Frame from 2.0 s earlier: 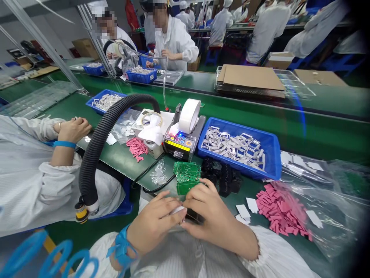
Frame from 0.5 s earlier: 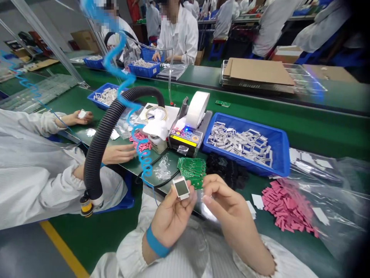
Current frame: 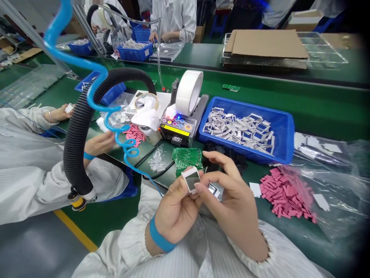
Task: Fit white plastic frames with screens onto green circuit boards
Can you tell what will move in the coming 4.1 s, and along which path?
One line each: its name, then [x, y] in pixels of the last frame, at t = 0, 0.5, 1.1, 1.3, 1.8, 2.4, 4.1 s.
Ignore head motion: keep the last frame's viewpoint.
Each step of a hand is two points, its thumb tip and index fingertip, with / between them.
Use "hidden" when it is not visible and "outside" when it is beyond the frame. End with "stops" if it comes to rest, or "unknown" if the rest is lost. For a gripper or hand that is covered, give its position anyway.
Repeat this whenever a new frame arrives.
white plastic frame: [214, 190] [214, 190] [214, 190] [214, 190] [240, 187] [212, 222] hidden
left hand: [187, 175]/[192, 171] [186, 175]/[191, 171] [226, 226]/[235, 221] [233, 231]/[250, 232] [220, 211]/[224, 202] [212, 223]/[212, 222] unknown
right hand: [198, 180]/[198, 189] [198, 176]/[200, 174] [249, 190]/[244, 183] [226, 195]/[220, 194] [236, 193]/[233, 193] [219, 223]/[210, 224] [128, 223]/[117, 228]

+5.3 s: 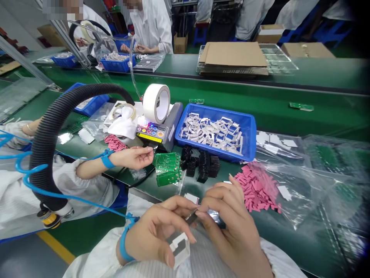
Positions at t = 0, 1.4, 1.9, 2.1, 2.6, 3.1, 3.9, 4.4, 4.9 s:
white plastic frame: [180, 250] [149, 216] [135, 232] [138, 233] [144, 238] [144, 230] [129, 200] [146, 206] [154, 197]
small dark screen: [191, 217] hidden [159, 213] [158, 209] [160, 211] [160, 206] [143, 187] [150, 193] [158, 200]
left hand: [172, 271]/[195, 242] [138, 209]/[158, 206] [120, 219]/[150, 224] [124, 228]/[154, 225] [137, 254]/[161, 225] [139, 247]/[160, 219] [120, 186]/[139, 190] [141, 195]/[159, 198] [144, 190]/[163, 182]
right hand: [202, 206]/[201, 214] [159, 200]/[157, 196] [163, 237]/[163, 204] [166, 211]/[167, 200] [170, 195]/[168, 202] [168, 192]/[168, 199] [173, 188]/[171, 192] [158, 197]/[157, 189] [165, 209]/[165, 189]

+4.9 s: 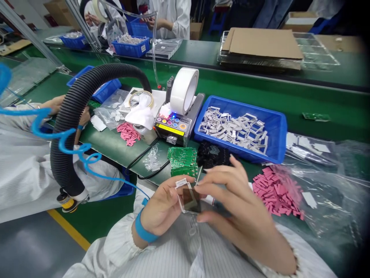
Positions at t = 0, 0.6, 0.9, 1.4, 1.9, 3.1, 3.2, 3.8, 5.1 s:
white plastic frame: [186, 195] [193, 197] [191, 194] [197, 195] [199, 202] [161, 186] [154, 187] [177, 219] [194, 192]
small dark screen: [190, 199] [193, 198] [191, 194] [197, 195] [199, 202] [161, 186] [154, 187] [177, 219] hidden
small white backing sheet: hidden hidden hidden [239, 201] [226, 195] [172, 173] [167, 175] [202, 210] [193, 190]
left hand: [174, 186]/[192, 179] [179, 189]/[198, 187] [178, 184]/[192, 181] [187, 183]/[204, 188] [189, 188]/[209, 197] [149, 178]/[168, 180] [144, 178]/[162, 179] [166, 201]/[191, 211] [190, 191]/[194, 186]
right hand: [200, 210]/[198, 188] [198, 204]/[192, 189] [220, 228]/[216, 178] [244, 196]/[234, 190] [238, 193]/[228, 194] [197, 187]/[194, 191] [190, 194]/[190, 200] [214, 214]/[192, 199] [201, 210]/[196, 196]

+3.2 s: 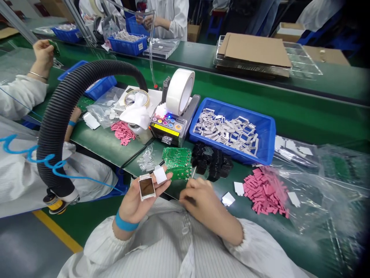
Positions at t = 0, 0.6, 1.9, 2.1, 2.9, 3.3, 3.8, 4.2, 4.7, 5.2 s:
white plastic frame: [147, 187] [169, 219] [187, 191] [186, 190] [195, 204] [178, 199] [173, 190] [173, 201] [91, 196] [80, 204]
small dark screen: [147, 187] [169, 219] hidden hidden hidden hidden hidden hidden [90, 196] hidden
small white backing sheet: [160, 175] [193, 210] [186, 190] [185, 188] [195, 203] [178, 199] [173, 189] hidden hidden hidden
pink rubber strip: hidden hidden hidden hidden [208, 212] [178, 213] [181, 196] hidden hidden hidden
left hand: [136, 178]/[155, 179] [158, 202]/[183, 211] [183, 191]/[187, 186] [180, 181]/[192, 183] [190, 199]/[199, 193] [173, 194]/[184, 189] [166, 189]/[176, 176] [164, 205]/[179, 200] [89, 198]/[91, 188] [72, 207]/[74, 196]
right hand: [183, 194]/[183, 200] [205, 213]/[184, 199] [193, 210]/[188, 196] [243, 184]/[236, 179] [215, 211]/[213, 215] [184, 205]/[181, 213] [178, 199]/[181, 188] [173, 204]/[173, 197] [172, 146]/[171, 147] [166, 137]/[169, 143]

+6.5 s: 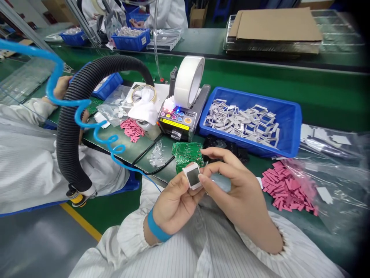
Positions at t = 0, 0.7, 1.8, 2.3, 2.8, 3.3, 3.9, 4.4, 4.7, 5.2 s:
white plastic frame: [193, 176] [194, 183] [201, 191] [201, 191] [201, 191] [201, 191] [201, 191] [201, 191] [201, 191] hidden
small white backing sheet: hidden [194, 183] [201, 191] [201, 191] [201, 191] [201, 191] [201, 191] [201, 191] [201, 191] hidden
bunch of white plastic frames: hidden hidden hidden hidden [248, 111] [191, 151] [195, 149] stops
white plastic frame: hidden hidden hidden hidden hidden hidden hidden [195, 176] [131, 189] [93, 201]
left hand: [190, 175]/[194, 169] [192, 188]/[195, 178] [188, 179]/[196, 175] [202, 188]/[212, 188] [191, 188]/[200, 187] [201, 176]/[196, 167] [205, 174]/[205, 171] [195, 178]/[195, 163] [127, 191]/[128, 178] [96, 197]/[93, 186]
right hand: [202, 173]/[203, 182] [233, 175]/[227, 158] [244, 168]/[248, 162] [241, 131]/[242, 117] [250, 113]/[247, 109] [195, 153]/[190, 148] [247, 169]/[248, 164] [256, 163]/[259, 166] [190, 173]/[181, 166] [84, 207]/[84, 208]

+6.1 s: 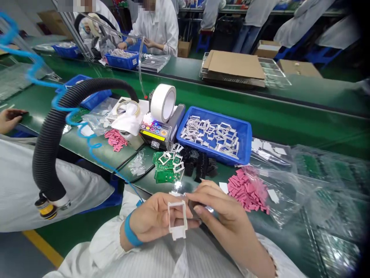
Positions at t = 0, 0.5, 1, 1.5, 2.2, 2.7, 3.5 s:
white plastic frame: [177, 219] [183, 227] [184, 223] [182, 222] [170, 189] [176, 202] [154, 210]
small dark screen: [194, 209] [195, 205] [195, 201] [192, 201] [182, 181] [178, 185] [170, 192]
left hand: [169, 218]/[187, 215] [182, 242]/[199, 221] [186, 240]/[199, 216] [185, 238]/[197, 215] [166, 186]/[179, 182] [171, 201]/[185, 196] [147, 220]/[167, 206]
right hand: [196, 204]/[184, 199] [207, 195]/[204, 202] [205, 193]/[202, 199] [203, 193]/[200, 199] [208, 201]/[209, 210] [183, 192]/[179, 185] [179, 192]/[180, 189]

